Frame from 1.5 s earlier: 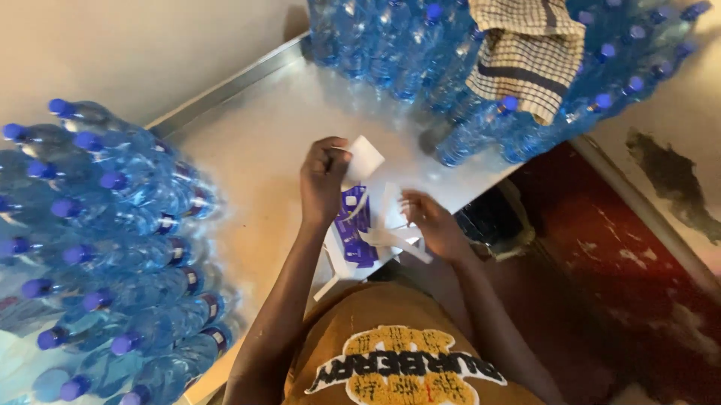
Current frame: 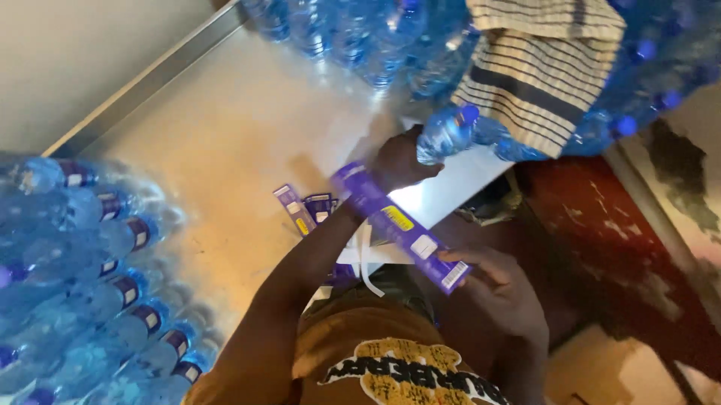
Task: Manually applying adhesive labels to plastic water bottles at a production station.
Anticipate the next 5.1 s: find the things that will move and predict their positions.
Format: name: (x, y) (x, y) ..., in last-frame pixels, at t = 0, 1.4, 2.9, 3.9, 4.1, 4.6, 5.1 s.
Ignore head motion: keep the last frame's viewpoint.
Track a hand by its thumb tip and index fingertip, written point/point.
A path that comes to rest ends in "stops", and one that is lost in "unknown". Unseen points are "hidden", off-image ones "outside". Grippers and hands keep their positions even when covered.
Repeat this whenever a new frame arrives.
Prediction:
blue plastic water bottle: (446, 135) (342, 139) (348, 148) (138, 299) (113, 284) (108, 280) (108, 280)
purple adhesive label: (403, 228) (333, 179) (342, 196) hidden hidden hidden hidden
purple adhesive label: hidden hidden hidden hidden hidden (302, 221) (297, 242)
left hand: (443, 164)/(432, 127) (320, 168)/(314, 168) (318, 172)/(316, 173) (194, 268)/(156, 269) (167, 262)/(132, 272) (215, 260)/(201, 261) (269, 206)/(282, 200)
right hand: (462, 274)/(445, 257) (366, 178)/(374, 171) (377, 129)/(329, 127) (181, 301)/(140, 262) (240, 238)/(218, 215) (287, 189)/(288, 186) (282, 211)/(280, 210)

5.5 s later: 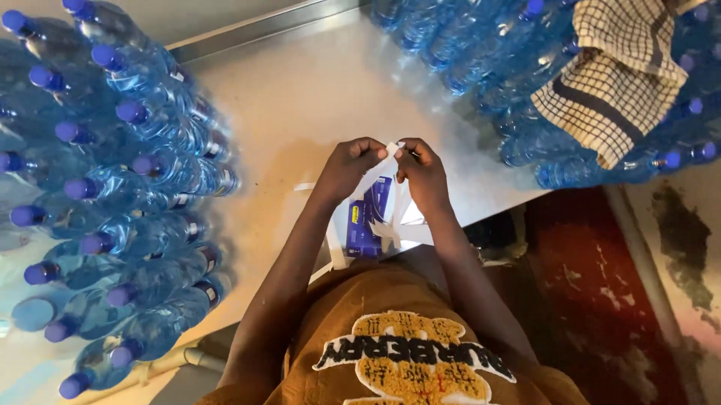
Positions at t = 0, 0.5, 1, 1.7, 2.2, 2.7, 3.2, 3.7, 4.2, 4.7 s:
blue plastic water bottle: hidden hidden hidden hidden (456, 90) (416, 108) (418, 109) (418, 109) (395, 118) (391, 130)
purple adhesive label: (383, 174) (344, 139) (427, 195) outside (432, 133) (402, 145) (398, 150) (396, 151) (379, 157) (377, 160)
left hand: (384, 149)/(388, 151) (314, 121)/(321, 120) (435, 165)/(435, 157) (442, 177)/(432, 153) (466, 106)/(444, 84) (420, 160)/(411, 146) (389, 135)/(386, 141) (391, 129)/(389, 136) (366, 156)/(365, 154) (373, 141)/(366, 147)
right hand: (399, 150)/(394, 149) (421, 207)/(426, 197) (443, 176)/(443, 163) outside (479, 168)/(476, 146) (430, 150)/(441, 142) (424, 159)/(431, 156) (420, 164)/(426, 161) (411, 143)/(403, 140) (399, 124)/(395, 125)

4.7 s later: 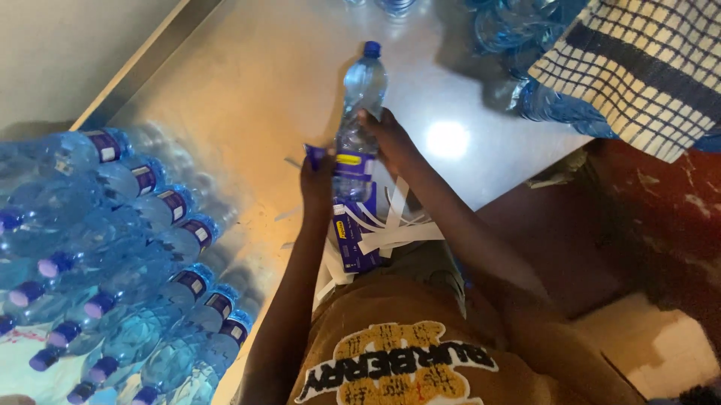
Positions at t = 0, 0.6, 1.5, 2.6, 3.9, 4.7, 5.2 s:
blue plastic water bottle: (359, 121) (354, 143) (169, 338) stops
purple adhesive label: (351, 165) (355, 193) hidden hidden hidden hidden hidden
purple adhesive label: hidden hidden hidden hidden (356, 209) (390, 256) (393, 259)
left hand: (337, 151)/(333, 156) (354, 213)/(317, 179) (251, 263)/(216, 281) (350, 274)/(332, 238) (330, 259)/(328, 243) (378, 250)/(376, 243) (371, 251)/(375, 249)
right hand: (366, 112)/(367, 103) (390, 103)/(326, 104) (205, 322)/(164, 298) (412, 253)/(397, 222) (362, 235)/(371, 239) (409, 254)/(409, 232) (383, 273)/(403, 242)

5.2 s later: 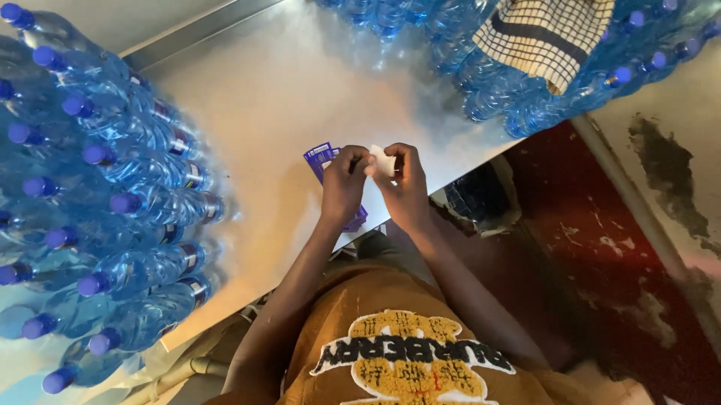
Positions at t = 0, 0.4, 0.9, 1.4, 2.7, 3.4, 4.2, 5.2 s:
blue plastic water bottle: hidden hidden hidden hidden (385, 88) (401, 126) (401, 126) (377, 123)
purple adhesive label: (381, 163) (340, 138) (390, 177) (412, 183) (440, 129) (385, 165) (383, 166) (366, 163)
left hand: (364, 154)/(366, 157) (327, 126)/(328, 121) (396, 161)/(393, 155) (425, 151)/(424, 154) (400, 101)/(371, 98) (376, 149)/(364, 151) (372, 151)/(363, 151) (354, 149)/(358, 157)
right hand: (373, 168)/(390, 152) (404, 245)/(407, 237) (402, 169)/(399, 163) (436, 173)/(436, 168) (467, 123)/(482, 120) (410, 169)/(421, 163) (405, 169)/(414, 166) (394, 120)/(390, 127)

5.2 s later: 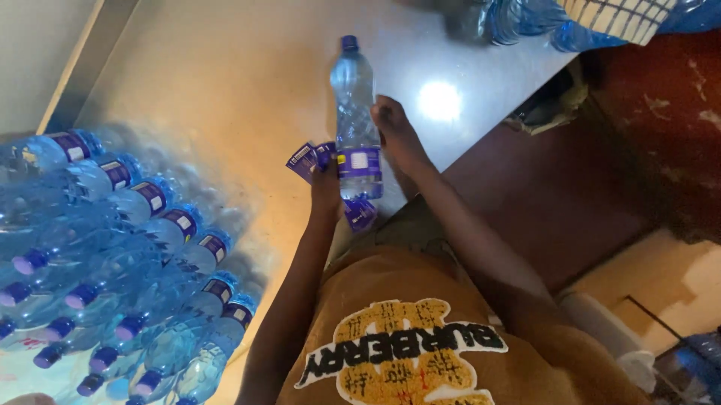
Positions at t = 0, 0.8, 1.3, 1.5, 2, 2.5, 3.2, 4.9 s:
blue plastic water bottle: (356, 117) (273, 166) (212, 316) (211, 304) stops
purple adhesive label: (357, 163) (308, 223) hidden hidden hidden hidden hidden hidden
purple adhesive label: hidden hidden (293, 208) (293, 208) (314, 189) (296, 206) (300, 184) (574, 89)
left hand: (338, 152)/(347, 157) (331, 245)/(296, 203) (254, 271)/(230, 282) (246, 278)/(220, 290) (284, 255)/(282, 259) (296, 171)/(302, 166) (304, 170)/(303, 168) unknown
right hand: (378, 102)/(379, 94) (298, 127)/(261, 128) (244, 317)/(198, 290) (265, 242)/(250, 216) (299, 149)/(301, 140) (316, 176)/(305, 166) (353, 179)/(365, 164) (578, 149)/(614, 62)

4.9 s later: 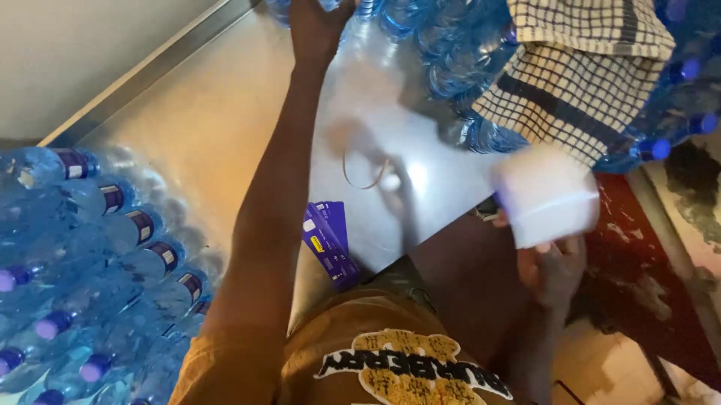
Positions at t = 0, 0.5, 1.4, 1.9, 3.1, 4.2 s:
blue plastic water bottle: hidden (350, 149) (354, 149) (354, 149) (329, 169) (239, 358)
purple adhesive label: (545, 200) (335, 160) (347, 191) (349, 192) (326, 214) hidden
right hand: (553, 243)/(568, 187) (377, 168)/(391, 142) (378, 185)/(389, 167) (378, 189)/(388, 176) (347, 138)/(311, 146) outside/(189, 382)

